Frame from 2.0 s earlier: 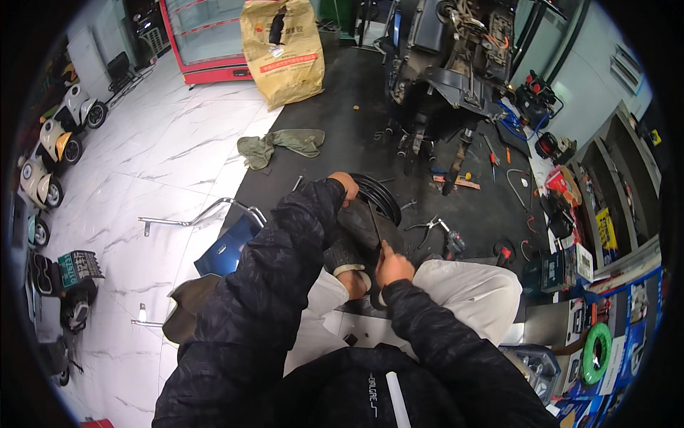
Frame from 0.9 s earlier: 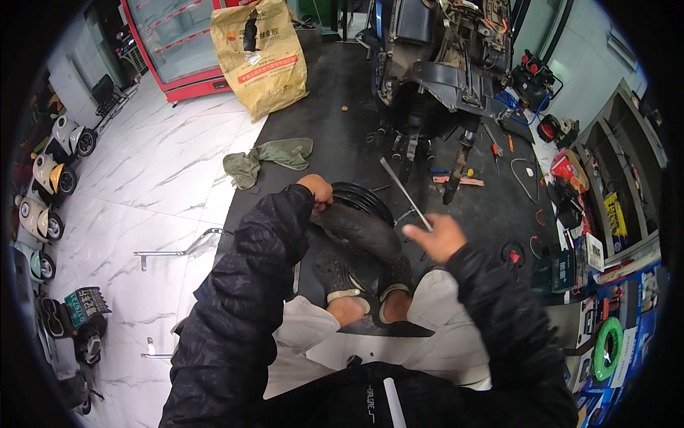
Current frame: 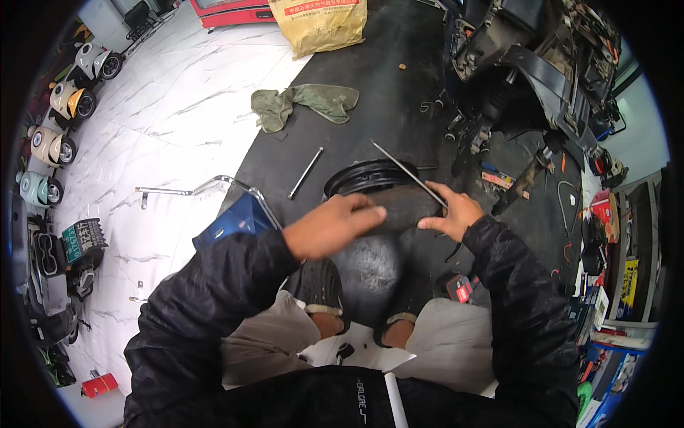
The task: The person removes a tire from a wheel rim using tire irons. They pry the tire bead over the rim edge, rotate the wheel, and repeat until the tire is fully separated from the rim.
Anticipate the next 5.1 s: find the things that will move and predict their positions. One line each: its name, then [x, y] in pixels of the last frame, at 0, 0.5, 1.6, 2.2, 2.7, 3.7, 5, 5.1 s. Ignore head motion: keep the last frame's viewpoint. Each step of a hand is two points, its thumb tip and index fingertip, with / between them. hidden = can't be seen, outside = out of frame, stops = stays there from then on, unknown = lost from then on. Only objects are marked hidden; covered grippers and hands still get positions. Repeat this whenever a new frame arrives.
black scooter wheel with worn tire: [383, 198] [372, 188] [383, 161] [365, 184] [387, 254] [406, 265] [390, 272] [390, 272]
flat steel tire iron: [411, 175] [410, 168] [394, 144] [360, 151] [393, 204] [423, 216] [416, 231] [416, 234]
flat steel tire iron: hidden [362, 189] hidden [320, 171] [335, 192] [378, 252] [376, 292] [374, 291]
left hand: [381, 213]/[375, 217] [403, 246]/[384, 230] [387, 151]/[369, 170] [333, 147]/[333, 180] [348, 175]/[349, 202] [359, 219]/[379, 254] [366, 335]/[368, 335] [367, 335]/[371, 334]
right hand: [420, 226]/[429, 179] [425, 222]/[430, 177] [408, 188]/[416, 150] [393, 205]/[393, 165] [412, 267]/[425, 228] [431, 283]/[449, 242] [441, 290]/[449, 253] [442, 292]/[448, 255]

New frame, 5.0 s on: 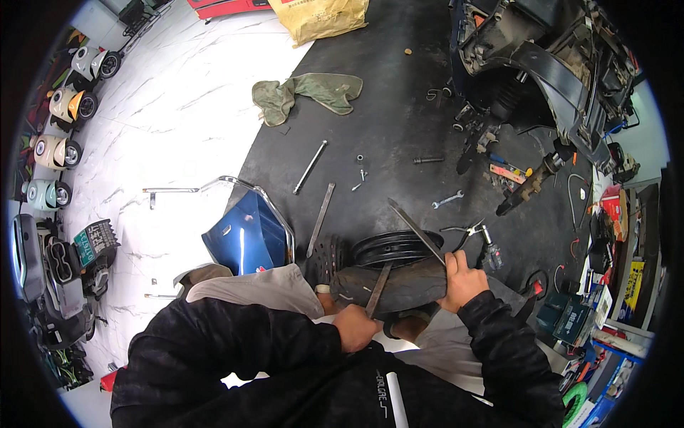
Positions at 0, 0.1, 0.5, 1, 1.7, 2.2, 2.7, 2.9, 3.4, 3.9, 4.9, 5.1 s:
black scooter wheel with worn tire: [391, 273] [390, 274] [393, 272] [391, 270] [391, 260] [391, 272] [392, 300] [389, 308] [390, 296] [390, 289] [403, 285] [397, 285]
flat steel tire iron: [418, 232] [417, 235] [414, 230] [408, 234] [389, 220] [394, 230] [415, 257] [419, 262] [415, 250] [410, 234] [475, 269] [457, 274]
flat steel tire iron: [377, 291] [375, 292] [369, 290] [367, 297] [350, 286] [341, 290] [338, 311] [342, 323] [360, 310] [362, 303] [392, 313] [404, 315]
left hand: [367, 333]/[369, 332] [367, 334]/[370, 333] [380, 325]/[355, 344] [374, 327]/[354, 342] [345, 318]/[340, 329] [331, 313]/[329, 324] [328, 335]/[307, 341] [338, 339]/[304, 348] [352, 334]/[338, 333] [356, 317]/[342, 329] [412, 320]/[404, 285] [414, 322]/[407, 293]
right hand: [440, 292]/[449, 256] [441, 293]/[449, 258] [436, 293]/[444, 253] [437, 294]/[440, 254] [433, 268]/[427, 234] [438, 283]/[434, 244] [441, 313]/[445, 277] [442, 315]/[446, 282] [441, 307]/[444, 272] [441, 291]/[441, 252] [496, 298]/[498, 274] [493, 281]/[497, 271]

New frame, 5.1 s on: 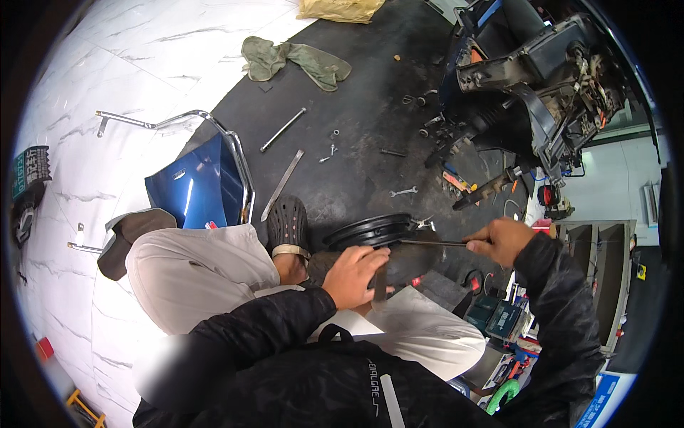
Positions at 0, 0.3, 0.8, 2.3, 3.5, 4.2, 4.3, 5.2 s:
black scooter wheel with worn tire: [377, 249] [375, 254] [378, 251] [384, 240] [383, 242] [383, 242] [382, 243] [376, 233]
flat steel tire iron: [436, 243] [432, 242] [437, 255] [401, 256] [401, 259] [397, 265] [396, 266] [392, 246]
flat steel tire iron: [381, 281] [394, 295] [394, 286] [337, 212] [341, 224] [342, 238] [342, 238] [337, 247]
left hand: [390, 290]/[386, 258] [389, 298]/[395, 267] [390, 291]/[396, 260] [366, 216]/[362, 214] [368, 217]/[362, 242] [331, 251]/[324, 260] [331, 251]/[323, 260] [333, 278]/[325, 283]
right hand: [472, 248]/[470, 244] [463, 237]/[469, 235] [453, 266]/[467, 284] [407, 281]/[411, 294] [406, 288]/[409, 302] [403, 296]/[407, 313] [403, 297]/[406, 313] [399, 276]/[403, 292]

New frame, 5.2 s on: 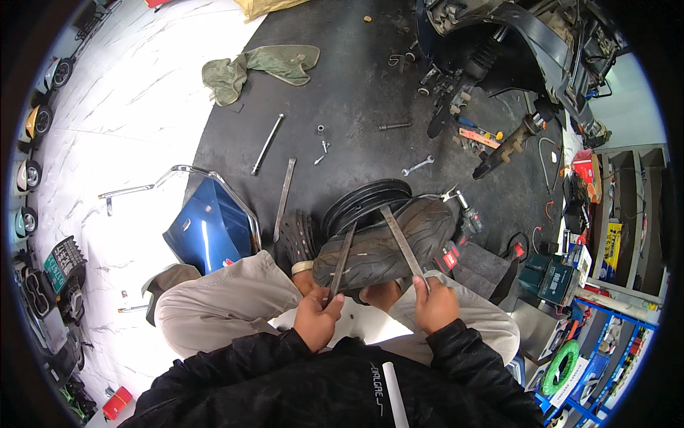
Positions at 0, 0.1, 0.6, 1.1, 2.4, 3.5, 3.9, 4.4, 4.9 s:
black scooter wheel with worn tire: [382, 235] [381, 234] [376, 228] [368, 241] [393, 242] [383, 251] [387, 246] [392, 238] [390, 219]
flat steel tire iron: [404, 245] [404, 243] [408, 229] [400, 230] [406, 255] [387, 250] [384, 255] hidden hidden
flat steel tire iron: [342, 261] [342, 262] [348, 250] [339, 252] [406, 223] [426, 259] [424, 242] [441, 221] [438, 229]
left hand: [341, 296]/[338, 299] [345, 295]/[341, 296] [348, 279]/[340, 279] [336, 277]/[327, 270] [403, 250]/[389, 266] [418, 276]/[421, 280] [403, 271]/[410, 274] [395, 256]/[394, 268] [381, 240]/[394, 233]
right hand: [415, 278]/[425, 292] [415, 276]/[425, 289] [422, 254]/[434, 255] [422, 250]/[437, 243] [415, 281]/[416, 298] [415, 289]/[431, 277] [414, 265]/[421, 259] [398, 244]/[410, 240] [398, 223]/[409, 220]

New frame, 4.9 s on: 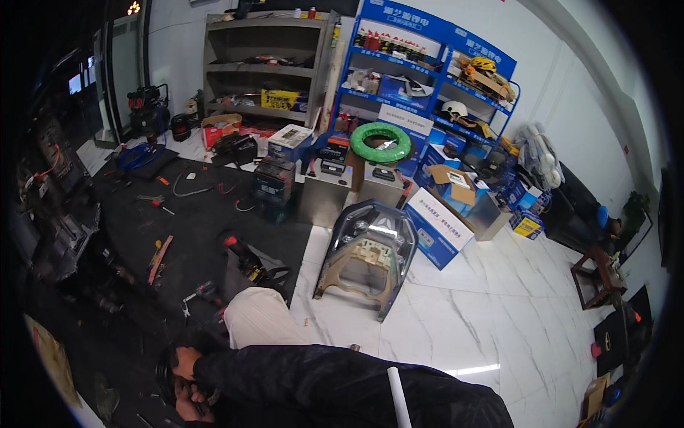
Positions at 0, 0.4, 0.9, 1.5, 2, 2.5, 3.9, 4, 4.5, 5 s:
black scooter wheel with worn tire: [171, 374] [174, 376] [186, 379] [202, 383] [177, 381] [212, 383] [170, 377] [166, 374] [172, 377] [173, 372]
flat steel tire iron: hidden hidden hidden hidden [186, 412] [220, 396] [154, 390] [150, 387] [170, 394] [187, 383]
flat steel tire iron: [179, 340] [186, 340] [159, 279] [191, 255] [147, 357] [184, 397] [137, 361] [135, 357] [142, 367] [145, 353]
left hand: [180, 385]/[179, 374] [183, 384]/[176, 376] [155, 363]/[158, 367] [168, 382]/[170, 391] [202, 415]/[178, 409] [238, 407]/[212, 397] [160, 401]/[165, 412] [156, 397]/[161, 407] [184, 406]/[190, 425] [206, 401]/[209, 410]
right hand: [176, 368]/[180, 357] [176, 333]/[183, 337] [163, 302]/[162, 308] [192, 307]/[195, 306] [155, 354]/[163, 347] [182, 387]/[191, 373] [145, 358]/[156, 350] [143, 355]/[154, 348] [148, 359]/[156, 351] [147, 349]/[155, 341]

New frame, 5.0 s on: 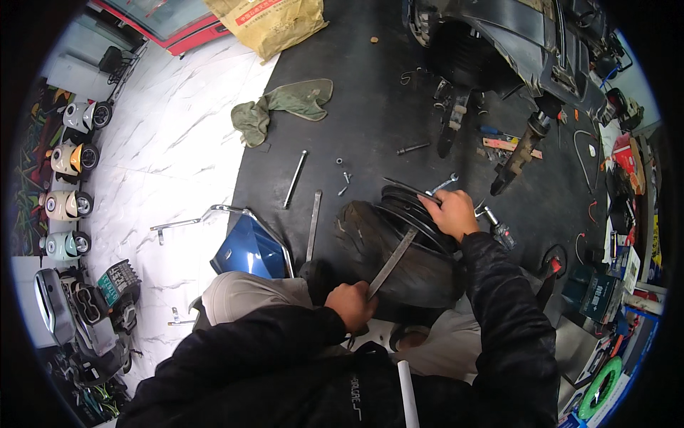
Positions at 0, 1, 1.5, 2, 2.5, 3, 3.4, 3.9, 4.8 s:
black scooter wheel with worn tire: [402, 246] [412, 223] [419, 222] [422, 213] [415, 213] [408, 203] [413, 210] [408, 207] [415, 212]
flat steel tire iron: [391, 264] [409, 236] [419, 234] [432, 217] [430, 216] [418, 202] [411, 204] [409, 211] [404, 209]
flat steel tire iron: [413, 190] [435, 152] [490, 217] [474, 217] [484, 224] [464, 238] [475, 223] [464, 230] [465, 248]
left hand: [373, 300]/[361, 299] [398, 271]/[385, 276] [409, 275]/[400, 284] [431, 258]/[424, 259] [429, 252]/[424, 254] [418, 232]/[417, 240] [410, 236]/[407, 245] [410, 242]/[404, 248] [403, 237]/[394, 240]
right hand: [420, 198]/[435, 205] [447, 166]/[458, 173] [513, 233]/[526, 236] [493, 235]/[500, 231] [504, 238]/[500, 237] [463, 252]/[470, 237] [484, 241]/[482, 234] [461, 244]/[469, 236] [463, 266]/[467, 256]

